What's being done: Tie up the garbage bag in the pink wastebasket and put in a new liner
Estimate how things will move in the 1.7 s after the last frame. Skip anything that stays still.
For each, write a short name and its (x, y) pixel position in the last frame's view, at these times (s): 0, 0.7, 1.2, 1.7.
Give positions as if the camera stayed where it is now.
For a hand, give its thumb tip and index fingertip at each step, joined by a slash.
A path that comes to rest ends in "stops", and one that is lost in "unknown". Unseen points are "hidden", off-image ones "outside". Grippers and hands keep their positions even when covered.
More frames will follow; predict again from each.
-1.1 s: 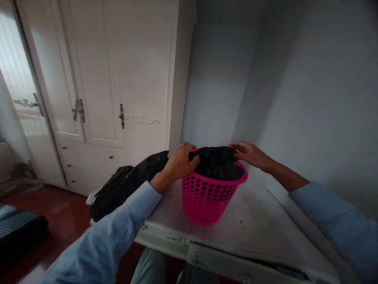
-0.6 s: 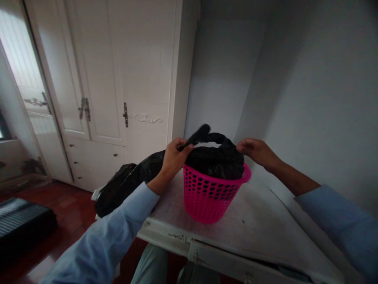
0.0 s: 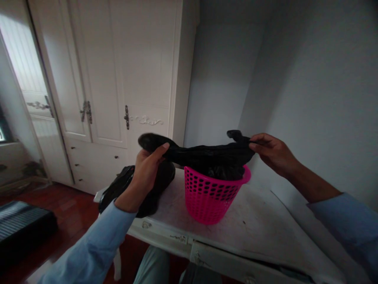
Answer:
black garbage bag with trash: (214, 159) (212, 168) (211, 187) (216, 187)
left hand: (170, 146)/(167, 145) (200, 185)/(207, 174) (203, 226)/(211, 225) (200, 187)/(207, 180)
right hand: (247, 148)/(249, 144) (250, 191)/(237, 188) (249, 205)/(239, 195) (248, 187)/(244, 176)

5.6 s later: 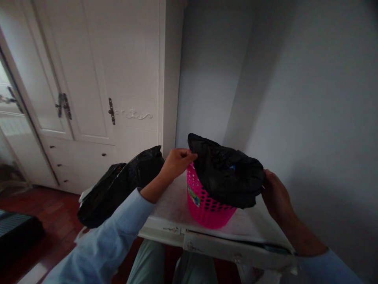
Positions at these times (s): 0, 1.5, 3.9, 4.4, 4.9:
black garbage bag with trash: (226, 172) (221, 180) (220, 181) (222, 185) (224, 190)
pink perforated wastebasket: (211, 199) (212, 202) (213, 206) (213, 206) (216, 211)
left hand: (199, 154)/(191, 164) (181, 172)/(191, 179) (199, 139)/(199, 148) unknown
right hand: (264, 172)/(259, 175) (217, 154)/(217, 153) (229, 147)/(230, 145) unknown

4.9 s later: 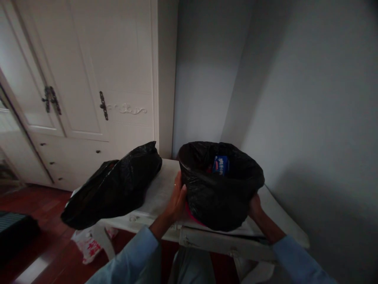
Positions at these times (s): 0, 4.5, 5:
pink perforated wastebasket: (211, 207) (204, 216) (204, 216)
left hand: (184, 184)/(183, 168) (188, 281)/(179, 282) (187, 280)/(179, 283)
right hand: (245, 178)/(235, 176) (220, 230)/(217, 225) (256, 224)/(254, 213)

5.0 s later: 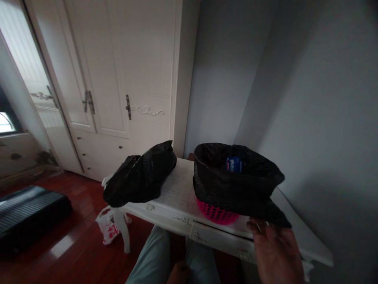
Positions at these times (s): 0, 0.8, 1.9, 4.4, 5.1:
black garbage bag with trash: (235, 181) (233, 169) (231, 160) (223, 159) (225, 161)
left hand: (196, 273)/(188, 274) (216, 241)/(221, 236) (229, 187)/(232, 180) (171, 154)/(168, 151) (177, 130)/(174, 123)
right hand: (270, 224)/(269, 214) (266, 177)/(267, 184) (240, 170)/(238, 169) (253, 152)/(253, 152) (258, 129)/(268, 119)

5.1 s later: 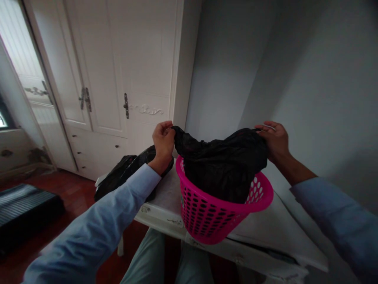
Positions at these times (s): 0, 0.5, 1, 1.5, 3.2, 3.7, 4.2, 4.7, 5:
black garbage bag with trash: (221, 164) (224, 165) (226, 153) (229, 161) (220, 152) (219, 153) (218, 153) (221, 149) (221, 157)
pink perforated wastebasket: (217, 207) (221, 210) (219, 204) (219, 205) (213, 190) stops
left hand: (174, 131)/(172, 124) (182, 137)/(183, 131) (170, 123)/(165, 117) (193, 187)/(183, 151) unknown

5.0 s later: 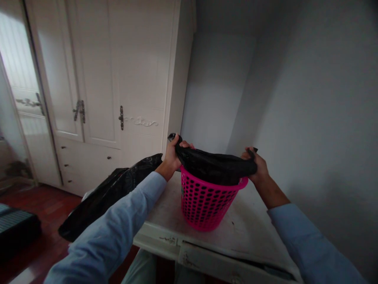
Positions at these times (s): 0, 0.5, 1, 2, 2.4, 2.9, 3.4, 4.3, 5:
black garbage bag with trash: (214, 167) (224, 164) (217, 163) (214, 170) (216, 168) (216, 170) (215, 168) (211, 165) (219, 173)
left hand: (181, 134)/(180, 144) (194, 145)/(200, 141) (182, 138)/(185, 140) (202, 139)/(201, 149) (211, 167)/(213, 161) unknown
right hand: (250, 145)/(249, 150) (262, 165)/(259, 153) (258, 144)/(253, 152) (219, 147)/(217, 147) (221, 148)/(213, 150) (212, 158)/(210, 152) (220, 146)/(216, 135) (219, 158)/(219, 155) (215, 173)/(214, 152)

